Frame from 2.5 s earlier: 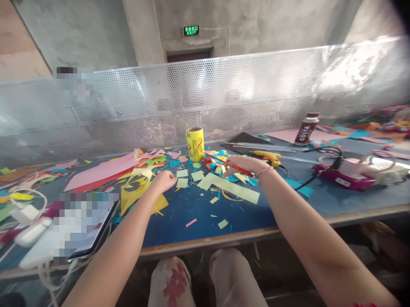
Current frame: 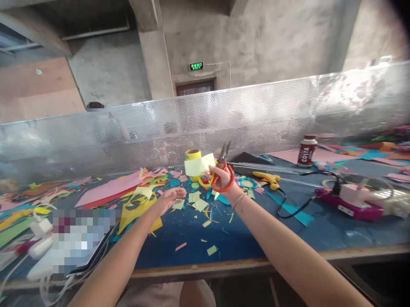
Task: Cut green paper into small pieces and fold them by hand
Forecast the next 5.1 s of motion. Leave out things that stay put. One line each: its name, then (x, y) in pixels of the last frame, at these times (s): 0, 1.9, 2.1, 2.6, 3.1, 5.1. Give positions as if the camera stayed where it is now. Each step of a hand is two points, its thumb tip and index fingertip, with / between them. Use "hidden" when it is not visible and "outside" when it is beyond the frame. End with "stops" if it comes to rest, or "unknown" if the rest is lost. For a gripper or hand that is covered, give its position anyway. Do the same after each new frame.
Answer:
red-handled scissors: (222, 166) (209, 184) stops
long pale green paper strip: (200, 165) (185, 171) (184, 171) (185, 171) stops
left hand: (177, 191)/(183, 189) (171, 177)/(171, 177) stops
right hand: (208, 165)/(212, 162) (199, 183)/(203, 183) (199, 183)/(202, 184) (198, 183)/(201, 184) (197, 184)/(202, 184) (199, 180)/(204, 187)

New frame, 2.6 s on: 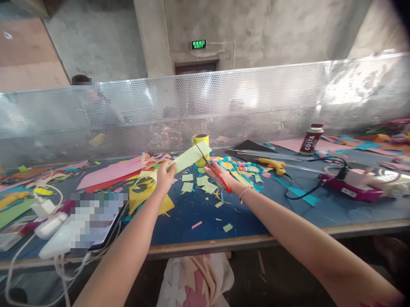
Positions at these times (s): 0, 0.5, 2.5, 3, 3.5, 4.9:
long pale green paper strip: (191, 157) (192, 156) (194, 158) (196, 161) (180, 156) (189, 159)
right hand: (204, 169)/(206, 170) (203, 170)/(206, 171) (204, 166)/(208, 173) (206, 163)/(209, 173) (204, 167)/(209, 170) (200, 176)/(209, 178)

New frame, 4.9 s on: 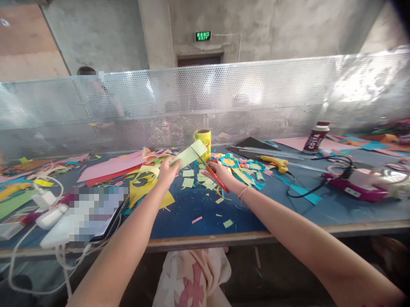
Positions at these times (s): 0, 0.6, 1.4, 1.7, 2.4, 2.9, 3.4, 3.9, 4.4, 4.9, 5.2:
long pale green paper strip: (190, 154) (194, 156) (188, 158) (181, 154) (188, 157) (190, 158) (188, 159) (191, 161) (195, 161) stops
left hand: (181, 159)/(179, 158) (185, 162)/(184, 160) (184, 163)/(183, 159) (180, 159)/(178, 155) (186, 162)/(185, 160) (188, 163)/(186, 162) (187, 163)/(186, 162) (190, 166)/(188, 165) (190, 166)/(189, 164) (191, 166)/(190, 166) (191, 166)/(190, 168)

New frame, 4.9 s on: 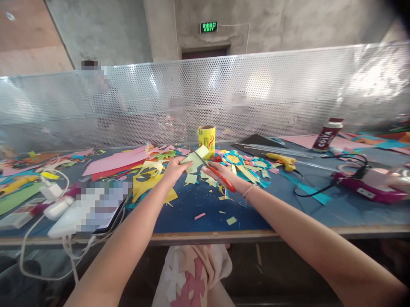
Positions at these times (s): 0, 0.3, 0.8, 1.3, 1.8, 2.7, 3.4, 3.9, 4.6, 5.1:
red-handled scissors: (217, 173) (217, 173) (219, 171) (214, 176) (215, 176) (215, 176) (216, 176) (218, 175) (238, 163) (256, 173)
long pale green paper strip: (197, 159) (199, 159) (187, 156) (190, 154) (192, 155) (193, 156) (196, 160) (195, 164) (179, 171) (191, 185)
left hand: (195, 162)/(193, 162) (195, 162)/(193, 164) (187, 161)/(187, 157) (187, 158)/(183, 155) (190, 160)/(185, 156) (189, 159)/(185, 156) (192, 162)/(187, 157) (194, 164)/(183, 157) (176, 169)/(178, 165) (194, 184)/(185, 170)
right hand: (201, 169)/(210, 174) (201, 169)/(211, 174) (204, 167)/(210, 168) (201, 174)/(207, 173) (201, 173)/(207, 174) (201, 175)/(209, 176) (202, 175)/(212, 177) (201, 175)/(210, 176) (229, 163)/(234, 158) (228, 164)/(228, 160)

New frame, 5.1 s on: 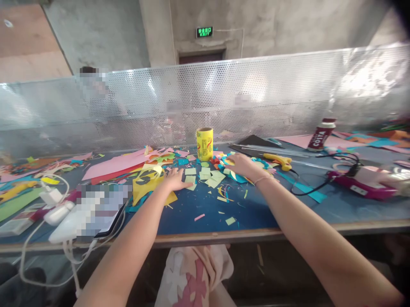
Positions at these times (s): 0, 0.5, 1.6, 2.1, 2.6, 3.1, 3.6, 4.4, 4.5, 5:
long pale green paper strip: (190, 187) (182, 185) stops
small pale green paper square: (217, 176) (217, 176) (189, 162) (191, 161) (192, 162) (194, 162) (195, 162) (191, 161) stops
left hand: (193, 186)/(184, 172) (183, 174)/(181, 170) (190, 165)/(187, 159) (192, 164)/(189, 160) (193, 164)/(190, 162) (194, 165)/(191, 164) (195, 166)/(191, 164) (190, 164)/(186, 160) stops
right hand: (226, 165)/(226, 161) (220, 168)/(215, 168) (192, 165)/(190, 166) (193, 163)/(195, 163) (193, 163)/(195, 164) (194, 160)/(197, 162) (195, 161)/(196, 160) (196, 165)/(194, 163) stops

